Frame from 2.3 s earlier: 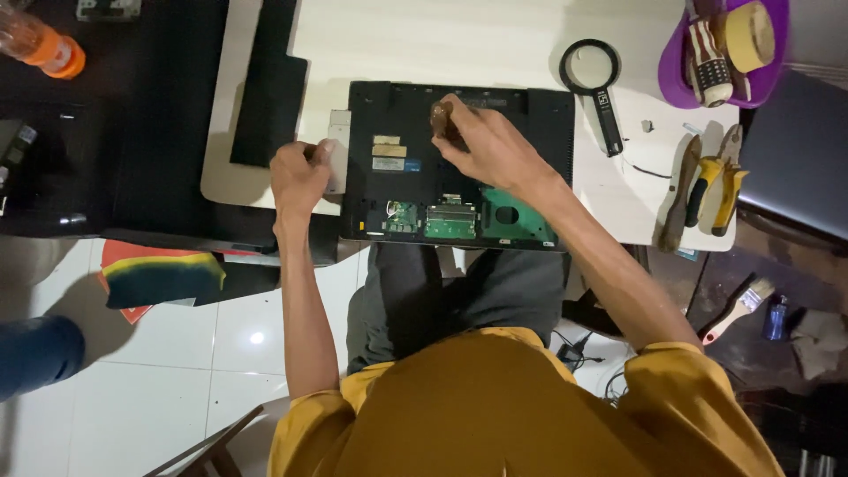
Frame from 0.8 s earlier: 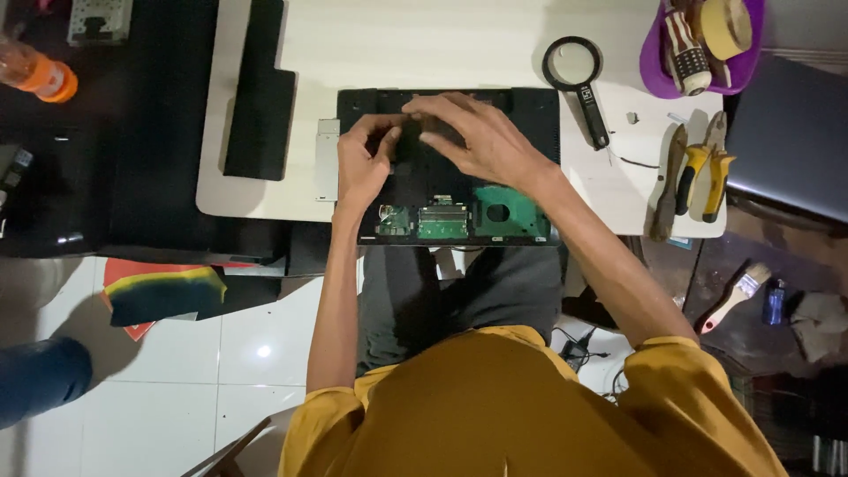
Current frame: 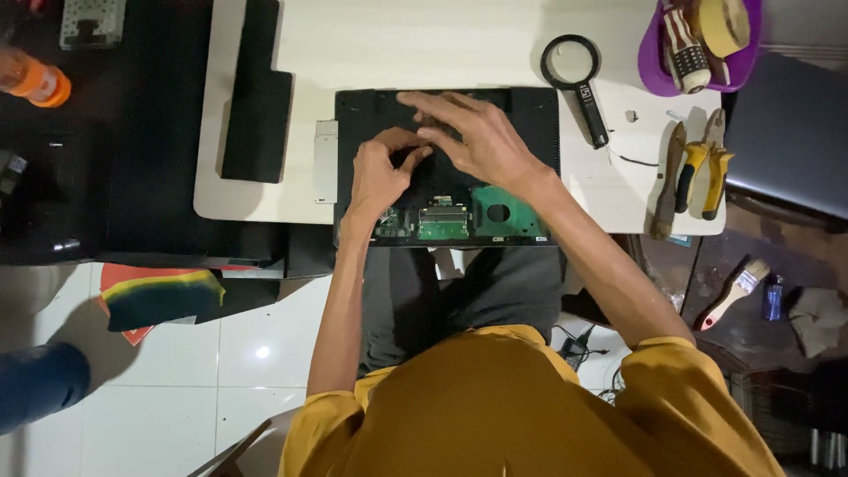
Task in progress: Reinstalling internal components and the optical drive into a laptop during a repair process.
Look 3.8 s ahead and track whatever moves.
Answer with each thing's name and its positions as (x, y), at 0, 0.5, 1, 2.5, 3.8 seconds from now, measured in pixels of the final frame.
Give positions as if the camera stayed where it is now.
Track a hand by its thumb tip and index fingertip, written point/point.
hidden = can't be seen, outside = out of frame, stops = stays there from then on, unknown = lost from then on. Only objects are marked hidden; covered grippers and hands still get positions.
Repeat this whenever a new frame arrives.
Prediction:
amber-handled screwdriver: (429, 126) (436, 123) (431, 137) (429, 144) (426, 145)
left hand: (423, 154)/(423, 148) (426, 157)/(431, 149) (425, 162)/(428, 153) (427, 161)/(427, 164) (424, 164)/(425, 169)
right hand: (424, 136)/(404, 94) (423, 134)/(409, 81) (424, 149)/(408, 107) (420, 154)/(412, 121) (415, 160)/(412, 124)

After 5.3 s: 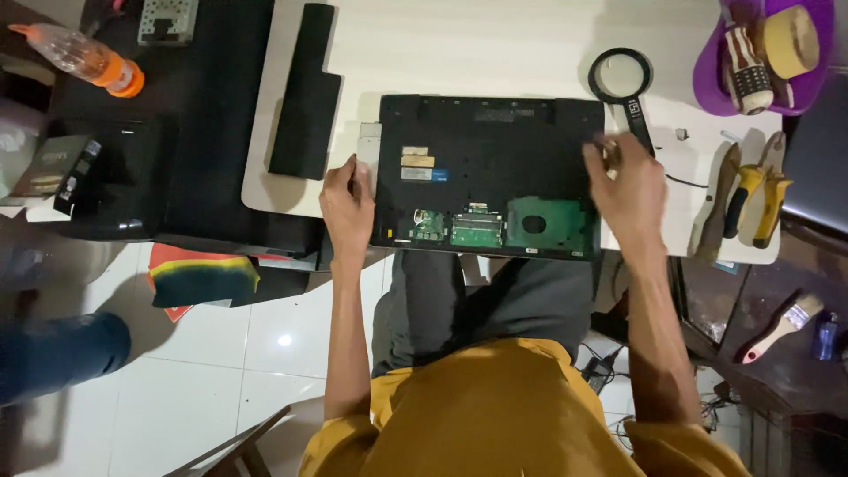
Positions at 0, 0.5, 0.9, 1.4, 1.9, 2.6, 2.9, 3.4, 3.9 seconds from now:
black laptop: (488, 176) (501, 164) (493, 164) (484, 164) (481, 163) (484, 171) stops
silver optical drive: (368, 156) (384, 143) (382, 142) (376, 153) stops
amber-handled screwdriver: (610, 155) (627, 188) stops
left hand: (361, 167)/(355, 156) (366, 162)/(366, 149) (373, 167)/(377, 152) (382, 171)/(386, 157) (369, 184)/(385, 158) (372, 177)/(383, 156) (370, 171)/(379, 149) (376, 157)/(374, 161) (372, 174)/(368, 187)
right hand: (587, 150)/(600, 143) (603, 177)/(612, 162) (603, 178)/(612, 161) (604, 179)/(614, 159) (607, 178)/(617, 157) (606, 178)/(617, 157) (601, 181)/(614, 168) (598, 181)/(609, 166) (601, 176)/(609, 160)

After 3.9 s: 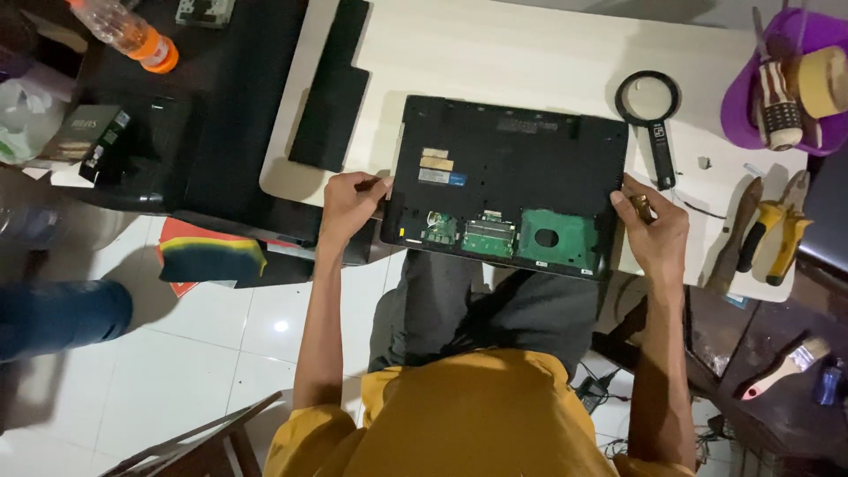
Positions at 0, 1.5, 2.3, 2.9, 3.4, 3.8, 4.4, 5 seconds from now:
long black laptop battery: (331, 86) (338, 91) (326, 66) stops
left hand: (388, 178)/(384, 190) (343, 157)/(308, 130) (396, 152)/(393, 156) (396, 151)/(390, 164) (393, 151)/(382, 162) (344, 133)/(350, 132) (375, 208)/(397, 111) (377, 208)/(398, 119)

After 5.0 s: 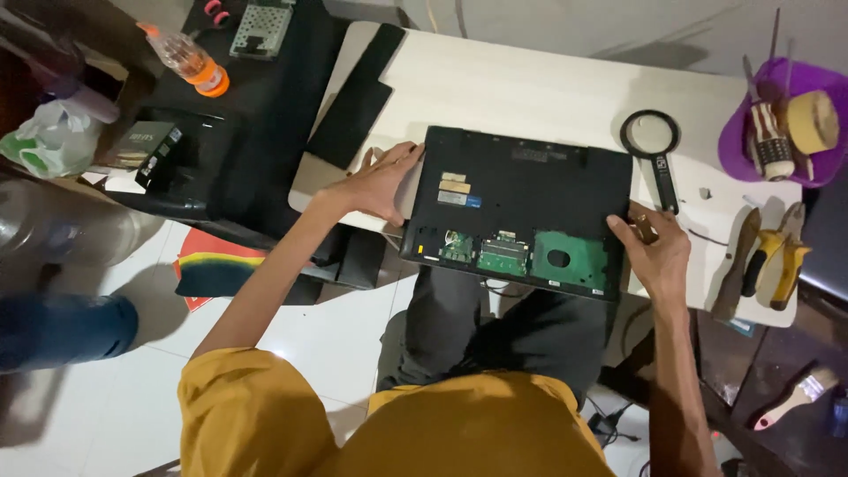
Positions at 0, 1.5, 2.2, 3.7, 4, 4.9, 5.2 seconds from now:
black laptop: (519, 209) (511, 194) (507, 184) (515, 178) stops
silver optical drive: (409, 188) (412, 222) (413, 242) (392, 244) stops
amber-handled screwdriver: (644, 228) (645, 197) (643, 166) (654, 173) stops
left hand: (395, 225)/(419, 144) (419, 262)/(399, 177) (432, 273)/(397, 196) (391, 287)/(346, 212) stops
right hand: (613, 224)/(629, 211) (619, 204)/(629, 185) (619, 173)/(627, 155) (630, 177)/(641, 165) stops

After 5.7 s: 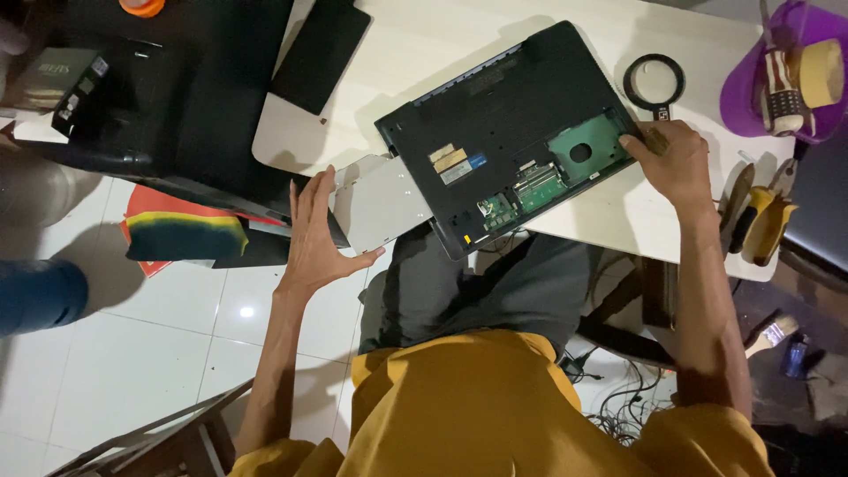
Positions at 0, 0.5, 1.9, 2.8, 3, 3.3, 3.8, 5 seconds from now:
black laptop: (507, 138) (509, 136) (508, 142) (510, 142) (507, 143) (505, 141) (511, 142) (503, 202)
silver optical drive: (380, 203) (385, 204) (407, 195) stops
amber-handled screwdriver: (653, 138) (656, 139) (657, 146) (657, 150) (654, 149) (654, 150) (534, 258) (545, 300)
left hand: (381, 251)/(331, 168) (383, 253)/(336, 170) (426, 237)/(384, 150) (420, 240)/(377, 149) (429, 235)/(387, 150) (424, 245)/(377, 140) (418, 116)/(398, 100) (407, 230)/(396, 230)
right hand: (629, 143)/(639, 131) (631, 142)/(643, 131) (630, 147)/(643, 135) (632, 150)/(644, 136) (630, 149)/(640, 135) (630, 149)/(641, 134) (502, 246)/(506, 253) (503, 291)/(535, 264)

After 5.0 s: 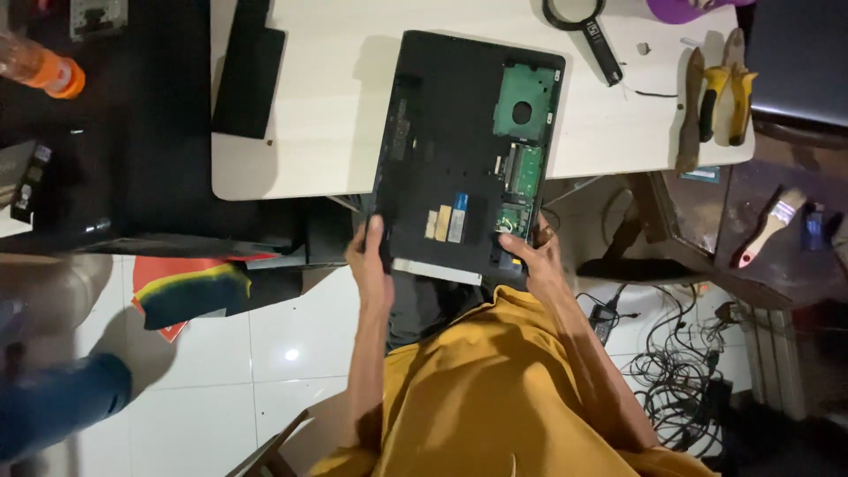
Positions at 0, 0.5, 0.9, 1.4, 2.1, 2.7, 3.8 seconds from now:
black laptop: (465, 155) (460, 163) (453, 166) (451, 162) (447, 158) stops
silver optical drive: (436, 272) (442, 280) (451, 277) (459, 276) stops
left hand: (382, 211)/(376, 217) (394, 248)/(389, 240) (407, 237)/(410, 243) (414, 250)/(413, 259) (419, 251)/(423, 240) (421, 252)/(427, 237) (419, 245)/(417, 252)
right hand: (494, 240)/(520, 204) (498, 247)/(512, 210) (501, 247)/(508, 213) (510, 241)/(514, 207) (490, 273)/(510, 234) (490, 267)/(500, 240) (477, 267)/(486, 282)

